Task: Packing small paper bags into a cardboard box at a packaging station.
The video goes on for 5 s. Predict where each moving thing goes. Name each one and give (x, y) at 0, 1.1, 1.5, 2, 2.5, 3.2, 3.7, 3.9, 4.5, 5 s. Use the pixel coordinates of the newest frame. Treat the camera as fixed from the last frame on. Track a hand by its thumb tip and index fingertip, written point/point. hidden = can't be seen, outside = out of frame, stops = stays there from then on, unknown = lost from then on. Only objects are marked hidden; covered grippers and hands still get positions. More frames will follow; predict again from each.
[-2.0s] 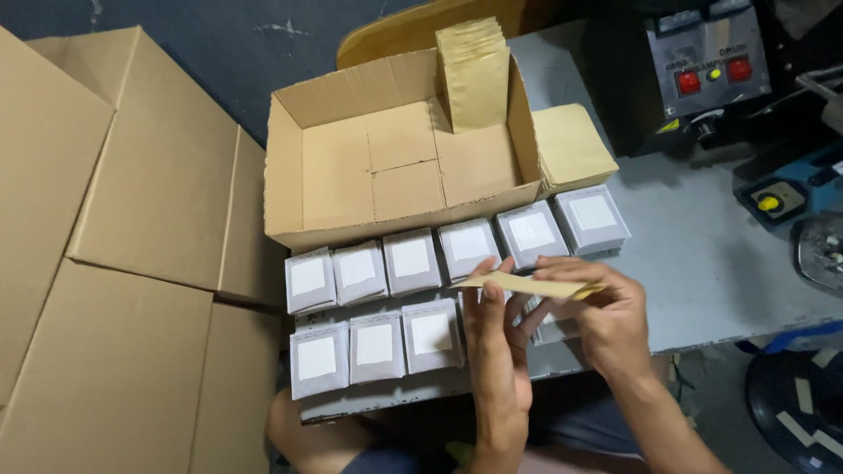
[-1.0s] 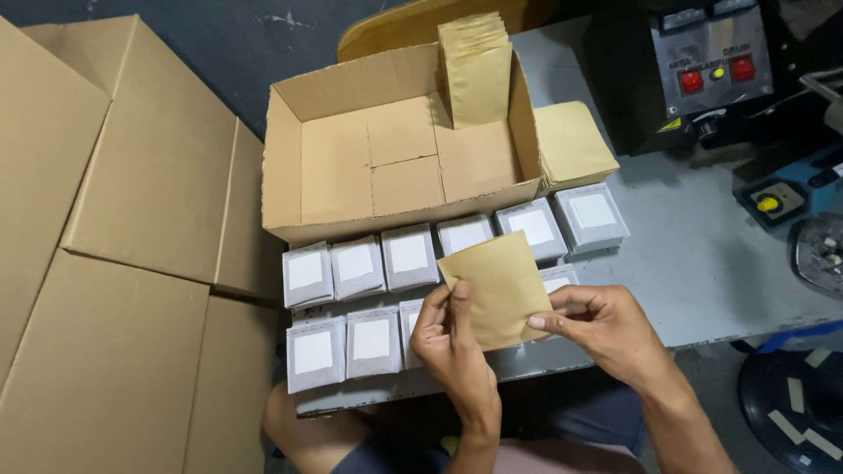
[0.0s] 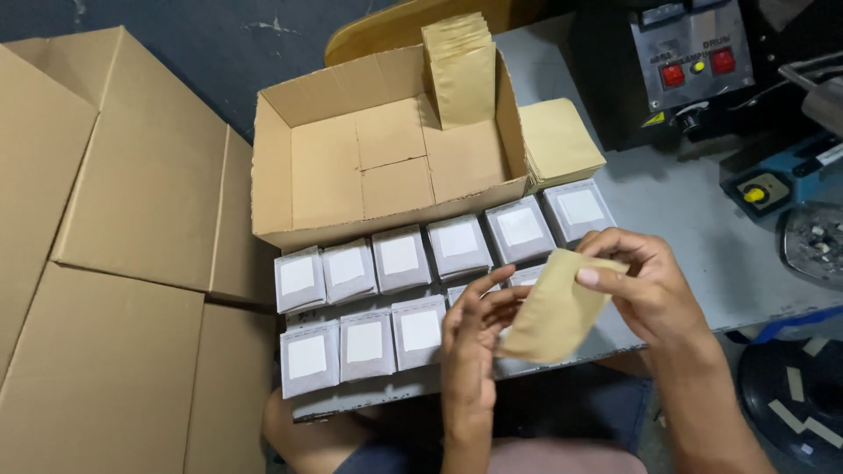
brown paper bag: (561, 307) (525, 216) (482, 95) (464, 87) stops
brown paper bag: (560, 138) (560, 138) (560, 138) (560, 138) (560, 138) (560, 138) (562, 134) (587, 122) (537, 261) (538, 291)
left hand: (478, 298)/(511, 272) (481, 218)/(479, 211) (447, 98)/(440, 91) (429, 87)/(431, 80) (430, 91)/(433, 76) (425, 92)/(425, 78) (461, 178)/(455, 157) (489, 214)/(487, 200) (496, 277)/(500, 293) (465, 293)/(476, 273)
right hand: (581, 275)/(582, 266) (555, 203)/(559, 209) (514, 68)/(523, 50) (504, 66)/(500, 61) (502, 65)/(502, 59) (558, 89)/(565, 67) (570, 167)/(599, 117) (598, 142)/(617, 116) (596, 255)/(608, 242) (592, 272)/(583, 280)

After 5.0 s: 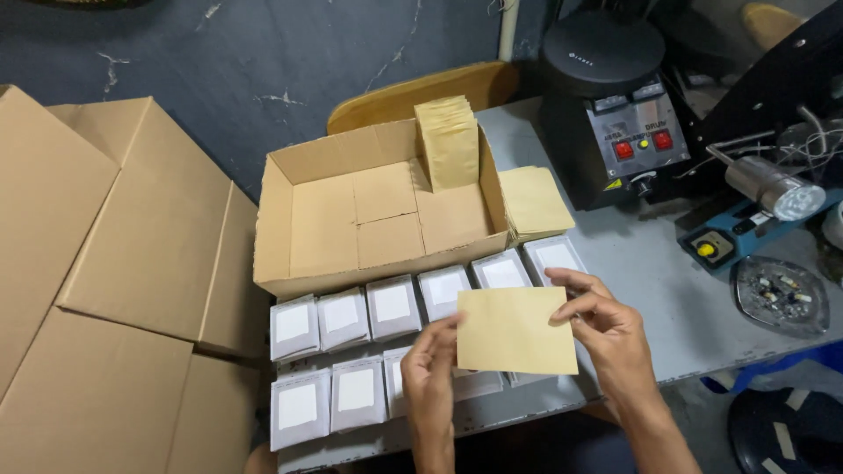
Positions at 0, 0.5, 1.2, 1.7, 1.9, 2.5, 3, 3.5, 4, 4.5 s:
brown paper bag: (515, 330) (494, 327) (497, 333) (503, 331) (500, 342) (505, 352) (532, 332) (515, 347) (479, 340) (457, 324)
left hand: (452, 333)/(461, 317) (456, 335)/(449, 331) (461, 338)/(450, 333) (466, 340)/(458, 337) (465, 342)/(455, 337) (458, 340)/(457, 337) (480, 353)/(467, 333) (461, 338)/(461, 330) (482, 351)/(429, 298) (460, 326)/(412, 294)
right hand: (561, 314)/(554, 321) (546, 327)/(564, 295) (546, 346)/(541, 329) (545, 335)/(545, 336) (540, 340)/(538, 341) (556, 348)/(524, 341) (586, 326)/(556, 327) (567, 341)/(542, 356) (514, 387)/(501, 370) (535, 362)/(523, 335)

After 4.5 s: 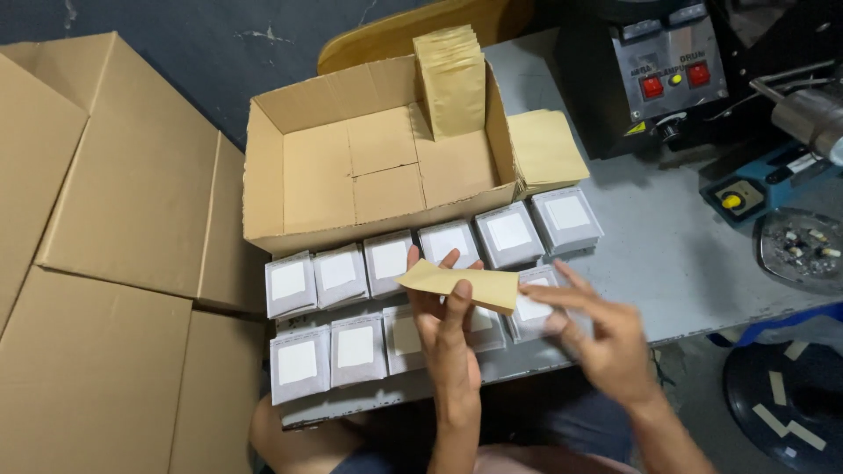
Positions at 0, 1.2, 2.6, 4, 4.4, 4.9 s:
brown paper bag: (461, 283) (440, 273) (481, 280) (566, 287) (549, 299) (500, 291)
white filter sachet: (566, 213) (590, 220) hidden hidden hidden hidden
left hand: (464, 286)/(412, 251) (422, 272)/(401, 243) (470, 270)/(425, 254) (519, 304)/(530, 319) (513, 298)/(518, 299) (467, 283)/(472, 294)
right hand: (547, 325)/(533, 295) (588, 239)/(612, 226) (533, 293)/(528, 285) (572, 271)/(556, 261) (563, 277)/(538, 280) (530, 316)/(504, 306)

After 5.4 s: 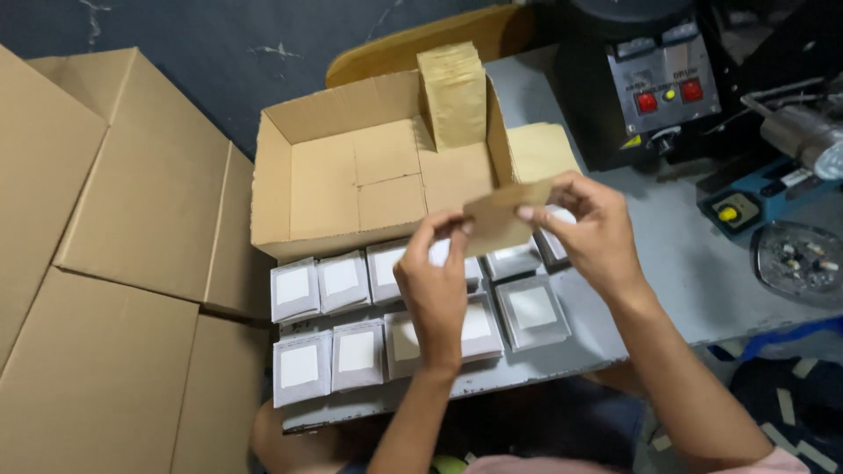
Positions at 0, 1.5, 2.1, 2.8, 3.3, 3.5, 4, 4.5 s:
brown paper bag: (506, 217) (458, 116) stops
brown paper bag: (543, 151) (543, 151) (543, 151) (551, 154) (547, 161) (600, 149) (503, 265) (499, 275)
left hand: (463, 227)/(464, 220) (432, 123)/(431, 101) (433, 122)/(421, 100) (443, 207)/(422, 180) (451, 244)/(435, 215) (482, 266)/(460, 232) (473, 278)/(476, 286) (469, 283)/(443, 320)
right hand: (511, 215)/(527, 199) (483, 97)/(490, 94) (509, 95)/(516, 81) (542, 181)/(579, 121) (552, 168)/(573, 116) (600, 153)/(618, 152) (555, 272)/(554, 260) (561, 278)/(551, 267)

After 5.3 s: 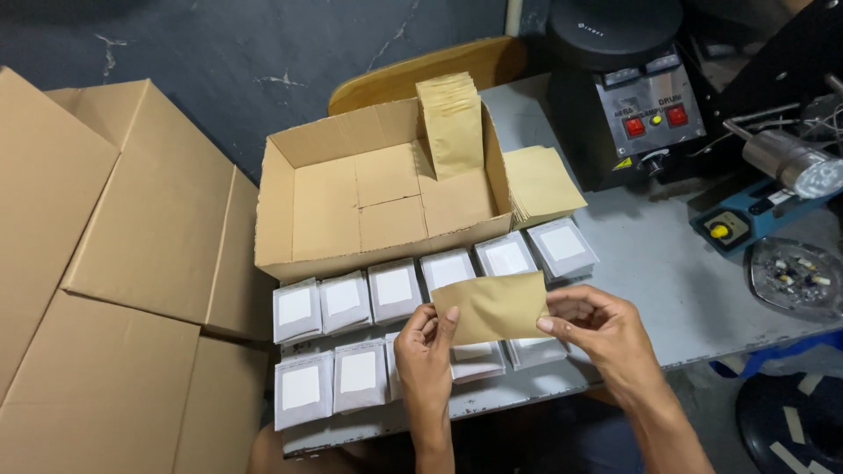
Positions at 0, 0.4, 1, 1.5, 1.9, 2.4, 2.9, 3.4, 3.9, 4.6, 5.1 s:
brown paper bag: (491, 308) (506, 310) (517, 322) (514, 342) (529, 326) (509, 343) (463, 326) (448, 310) (443, 312) (450, 295) (459, 298)
white filter sachet: (561, 245) (561, 245) (561, 245) (561, 245) (561, 245) (561, 245) (561, 245) (561, 245) (557, 246) (576, 264) (539, 311)
left hand: (454, 309)/(458, 307) (459, 317)/(468, 313) (461, 319)/(472, 321) (461, 321)/(468, 312) (467, 341)/(452, 302) (444, 323)/(454, 328) (465, 322)/(421, 280) (453, 306)/(402, 281) (447, 306)/(395, 281) (439, 287)/(402, 273) (450, 285)/(410, 280)
right hand: (538, 325)/(541, 301) (542, 316)/(548, 311) (570, 311)/(567, 332) (567, 323)/(527, 325) (585, 312)/(544, 307) (564, 330)/(530, 328) (486, 391)/(481, 360) (570, 275)/(564, 275) (566, 263)/(589, 246) (592, 277)/(614, 256) (542, 321)/(551, 311)

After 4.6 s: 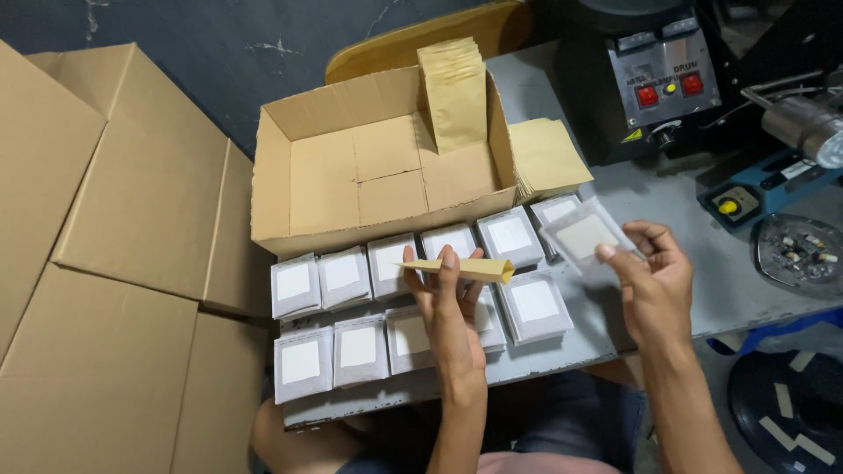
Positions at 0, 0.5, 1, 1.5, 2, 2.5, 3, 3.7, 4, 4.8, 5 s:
brown paper bag: (457, 269) (467, 271) (483, 278) (485, 280) (494, 260) (515, 279) (569, 280) (540, 292) (526, 284) (499, 317) (504, 321)
white filter sachet: (587, 237) (550, 284) (542, 283) hidden hidden hidden hidden hidden hidden hidden hidden
left hand: (448, 259)/(408, 246) (459, 256)/(416, 253) (487, 262)/(430, 255) (491, 260)/(431, 258) (475, 277)/(452, 258) (471, 277)/(472, 270) (548, 322)/(535, 299) (531, 315)/(528, 317) (468, 308)/(500, 296) (461, 298)/(469, 308) (466, 303)/(469, 314)
right hand: (604, 250)/(627, 229) (553, 294)/(563, 284) (538, 289)/(547, 282) (538, 305)/(557, 261) (539, 293)/(572, 241) (570, 278)/(587, 227) (591, 246)/(558, 234) (548, 283)/(516, 234) (540, 280)/(541, 258) (535, 283)/(554, 318) (536, 280)/(555, 314)

